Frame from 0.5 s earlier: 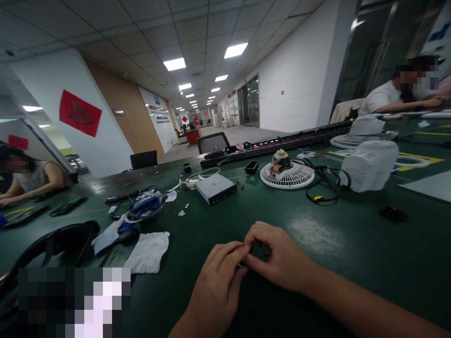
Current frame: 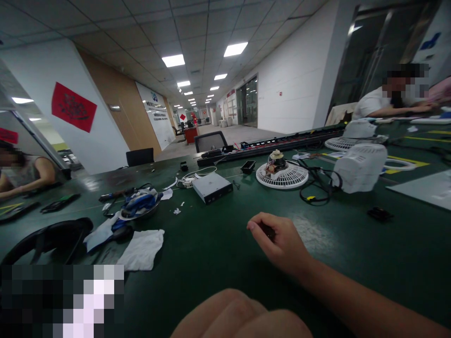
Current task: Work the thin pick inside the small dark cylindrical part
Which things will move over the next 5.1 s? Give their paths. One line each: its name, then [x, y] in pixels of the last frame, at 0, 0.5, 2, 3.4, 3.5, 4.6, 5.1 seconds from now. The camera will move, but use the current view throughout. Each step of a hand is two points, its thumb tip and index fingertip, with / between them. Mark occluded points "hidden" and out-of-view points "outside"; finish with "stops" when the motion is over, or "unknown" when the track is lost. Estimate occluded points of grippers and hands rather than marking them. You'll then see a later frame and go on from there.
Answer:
thin metal pick with red and amber handle: [269, 233] [270, 216] [245, 234] [241, 233] [243, 233] [245, 235] [246, 237]
right hand: [250, 224]/[250, 235] [258, 214]/[253, 210] [245, 230]/[243, 236] [242, 228]/[239, 231] [243, 226]/[241, 232] [243, 229]/[242, 234] [246, 227]/[244, 235]

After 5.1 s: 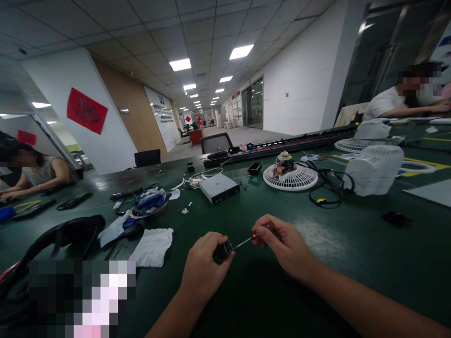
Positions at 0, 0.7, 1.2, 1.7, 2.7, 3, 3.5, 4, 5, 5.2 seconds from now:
thin metal pick with red and amber handle: [255, 237] [254, 237] [253, 241] [252, 240] [253, 239] [254, 240] [252, 239] [251, 239] [256, 253] [264, 247]
left hand: [227, 252]/[229, 243] [227, 253]/[229, 244] [225, 252]/[227, 243] [226, 252]/[228, 243] [227, 254]/[230, 245] [227, 256]/[231, 245] [227, 256]/[230, 246] [227, 254]/[230, 243] [223, 251]/[227, 234] [223, 250]/[226, 234]
right hand: [255, 226]/[252, 234] [253, 229]/[250, 235] [250, 235]/[245, 244] [249, 236]/[246, 245] [248, 229]/[246, 240] [248, 229]/[247, 241] [246, 232]/[245, 242] [244, 236]/[243, 244] [251, 254]/[234, 248] [244, 263]/[235, 255]

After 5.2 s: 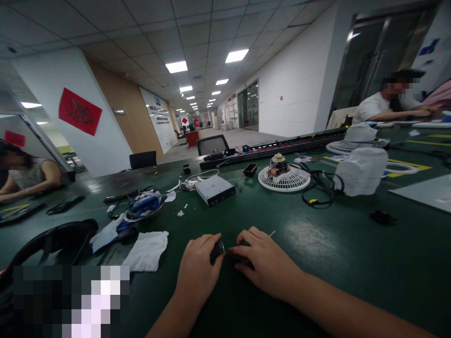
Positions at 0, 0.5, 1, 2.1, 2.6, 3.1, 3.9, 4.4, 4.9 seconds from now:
small dark cylindrical part with silver rim: [218, 250] [221, 249] [228, 256] [216, 242] [219, 249] [225, 255] stops
thin metal pick with red and amber handle: [259, 248] [254, 252] [257, 256] [261, 220] [248, 233] [249, 232] [250, 235] [252, 234] [249, 231]
left hand: [218, 252]/[222, 236] [221, 253]/[225, 237] [234, 258]/[236, 241] [222, 247]/[218, 227] [223, 253]/[225, 235] [227, 258]/[232, 242] [227, 257]/[231, 238] stops
right hand: [240, 264]/[230, 256] [239, 256]/[234, 252] [239, 253]/[231, 258] [254, 222]/[246, 219] [248, 227]/[247, 227] [250, 224]/[247, 228] [251, 224]/[248, 231] [252, 223]/[249, 230] [250, 221]/[248, 227]

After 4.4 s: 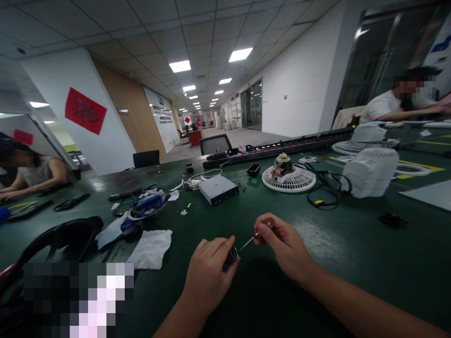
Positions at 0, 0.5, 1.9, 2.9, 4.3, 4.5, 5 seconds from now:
small dark cylindrical part with silver rim: [231, 256] [230, 255] [226, 251] stops
thin metal pick with red and amber handle: [257, 235] [254, 232] [254, 237] [250, 236] [251, 233] [251, 238] [248, 241]
left hand: [233, 258]/[236, 238] [232, 257]/[235, 238] [228, 254]/[231, 235] stops
right hand: [257, 224]/[254, 231] [255, 221]/[253, 227] [254, 227]/[252, 233] [251, 235]/[248, 236] [252, 231]/[249, 233] [253, 232]/[250, 236] [251, 234]/[248, 237]

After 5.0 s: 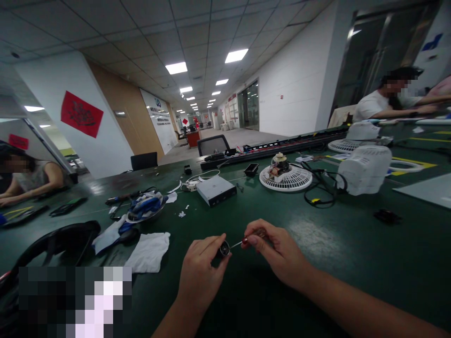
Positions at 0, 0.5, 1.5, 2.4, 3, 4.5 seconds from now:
small dark cylindrical part with silver rim: [223, 250] [224, 253] [222, 251] [230, 253] [235, 258] [220, 241]
thin metal pick with red and amber handle: [245, 241] [264, 236] [256, 252] [263, 255] [265, 258] [265, 226]
left hand: [224, 253]/[228, 236] [217, 255]/[230, 235] [218, 253]/[228, 234] [232, 256]/[234, 231] [239, 263]/[239, 236] [223, 246]/[222, 229]
right hand: [248, 234]/[245, 238] [254, 227]/[255, 237] [240, 258]/[235, 255] [241, 248]/[232, 250] [240, 257]/[240, 263] [276, 210]/[258, 219]

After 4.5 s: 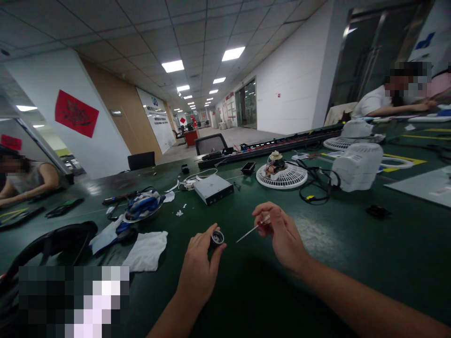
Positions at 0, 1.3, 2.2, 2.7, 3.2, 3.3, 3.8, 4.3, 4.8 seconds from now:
small dark cylindrical part with silver rim: [216, 239] [224, 257] [223, 263] [221, 256] stops
thin metal pick with red and amber handle: [260, 223] [248, 236] [248, 242] [250, 241] [248, 239] [247, 240] [249, 244] stops
left hand: [219, 244]/[219, 227] [227, 253]/[228, 246] [228, 261]/[229, 259] [226, 255]/[226, 253] [227, 255]/[227, 253] stops
right hand: [270, 207]/[253, 217] [249, 227]/[243, 237] [253, 234]/[246, 240] [251, 231]/[246, 241] [249, 232]/[244, 239] [249, 233]/[245, 242] [250, 232]/[244, 243] [250, 232]/[243, 243] [249, 237]/[242, 246]

